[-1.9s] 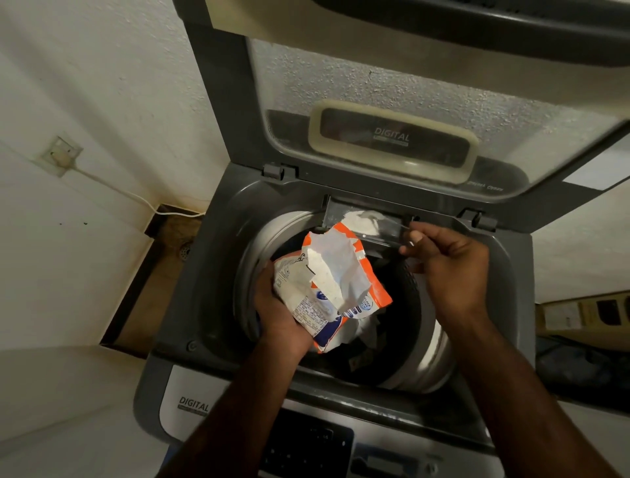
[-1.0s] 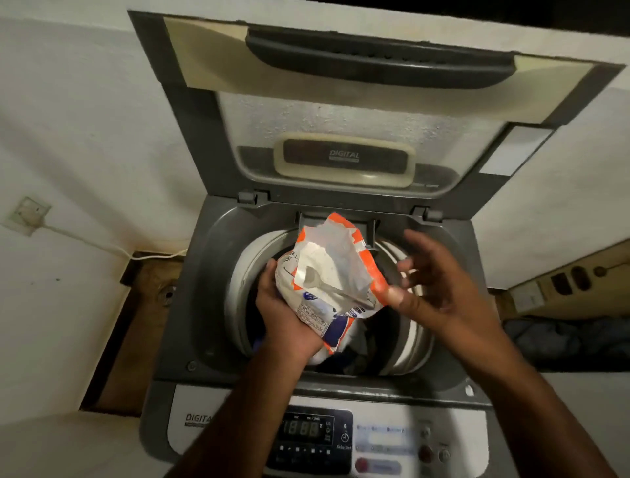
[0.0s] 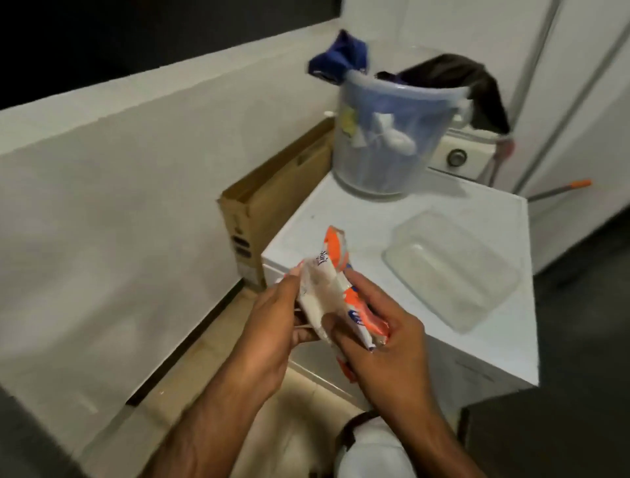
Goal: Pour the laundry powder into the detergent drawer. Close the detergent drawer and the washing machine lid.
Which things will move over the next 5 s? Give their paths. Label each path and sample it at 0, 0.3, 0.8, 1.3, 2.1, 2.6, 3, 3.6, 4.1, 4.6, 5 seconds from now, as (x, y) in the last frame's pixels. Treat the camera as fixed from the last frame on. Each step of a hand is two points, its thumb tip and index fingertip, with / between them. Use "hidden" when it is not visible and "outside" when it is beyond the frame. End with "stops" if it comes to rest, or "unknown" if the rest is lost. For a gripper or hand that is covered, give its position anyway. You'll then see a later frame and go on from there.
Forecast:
orange and white laundry powder packet: (340, 296) (489, 244) (463, 251) (459, 255) hidden hidden hidden hidden hidden hidden hidden
left hand: (311, 268)/(325, 275) (455, 238)/(465, 238) (457, 223)/(478, 231) (462, 223)/(452, 230) outside/(20, 383) outside outside outside outside unknown
right hand: (324, 323)/(343, 270) (478, 256)/(496, 223) (445, 258)/(447, 245) (464, 261)/(466, 246) (43, 386)/(7, 385) outside outside outside outside outside unknown

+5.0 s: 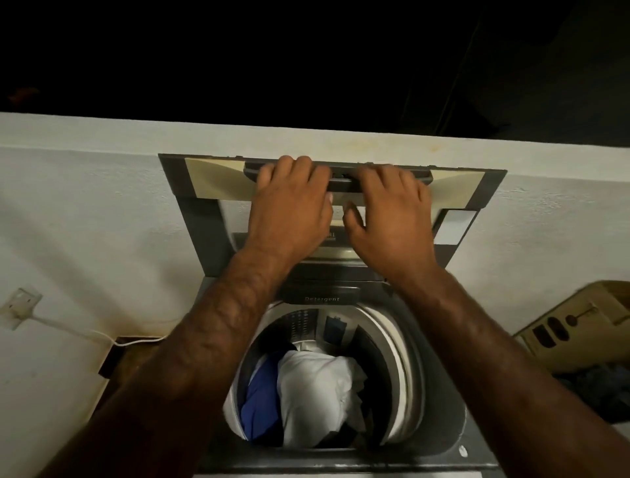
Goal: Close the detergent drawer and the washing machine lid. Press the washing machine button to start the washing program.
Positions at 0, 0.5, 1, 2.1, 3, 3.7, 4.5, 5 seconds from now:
folding washing machine lid with glass window: (335, 212) (337, 233) (337, 306) (328, 355) stops
left hand: (331, 190)/(321, 171) (327, 225)/(327, 210) (327, 344)/(323, 335) (322, 414)/(319, 412) (284, 456)/(278, 406) (269, 445)/(251, 404) (269, 443)/(251, 406) (268, 449)/(251, 409)
right hand: (347, 204)/(357, 174) (362, 230)/(363, 217) (367, 347)/(365, 341) (345, 419)/(345, 418) outside/(427, 443) outside outside outside

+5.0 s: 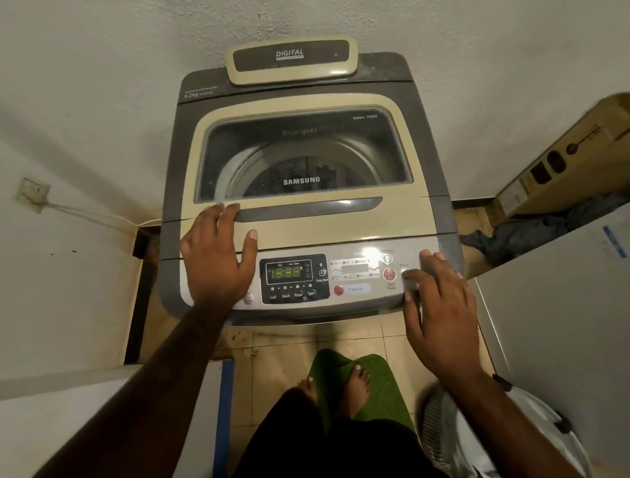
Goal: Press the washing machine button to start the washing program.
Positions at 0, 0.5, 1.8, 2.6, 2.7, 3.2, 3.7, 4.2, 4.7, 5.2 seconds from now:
right hand: (409, 296)/(407, 275) (371, 338)/(388, 288) (352, 344)/(341, 284) (358, 347)/(341, 283) (358, 344)/(341, 282) (348, 351)/(341, 284) (342, 342)/(337, 279) (333, 345)/(337, 280) (334, 344)/(336, 276) (339, 340)/(335, 278)

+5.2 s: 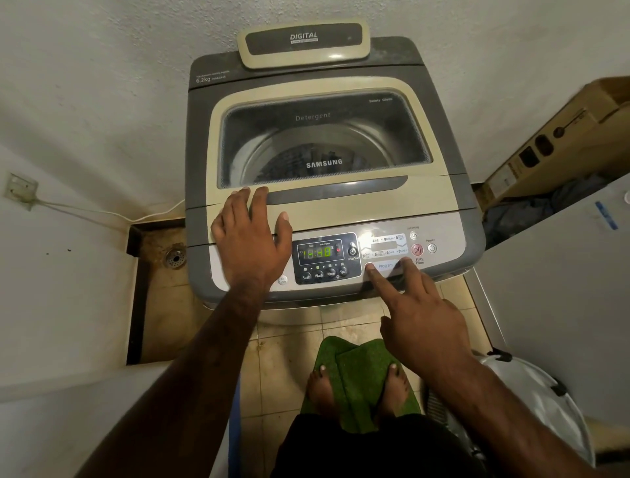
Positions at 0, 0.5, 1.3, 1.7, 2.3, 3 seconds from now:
left hand: (281, 214)/(260, 193) (281, 214)/(260, 193) (281, 214)/(260, 194) (282, 214)/(260, 194) (281, 216)/(259, 194) (290, 211)/(263, 177)
right hand: (376, 314)/(371, 254) (379, 313)/(378, 253) (422, 303)/(423, 246) (427, 302)/(423, 246) (424, 301)/(422, 244) (412, 286)/(410, 234)

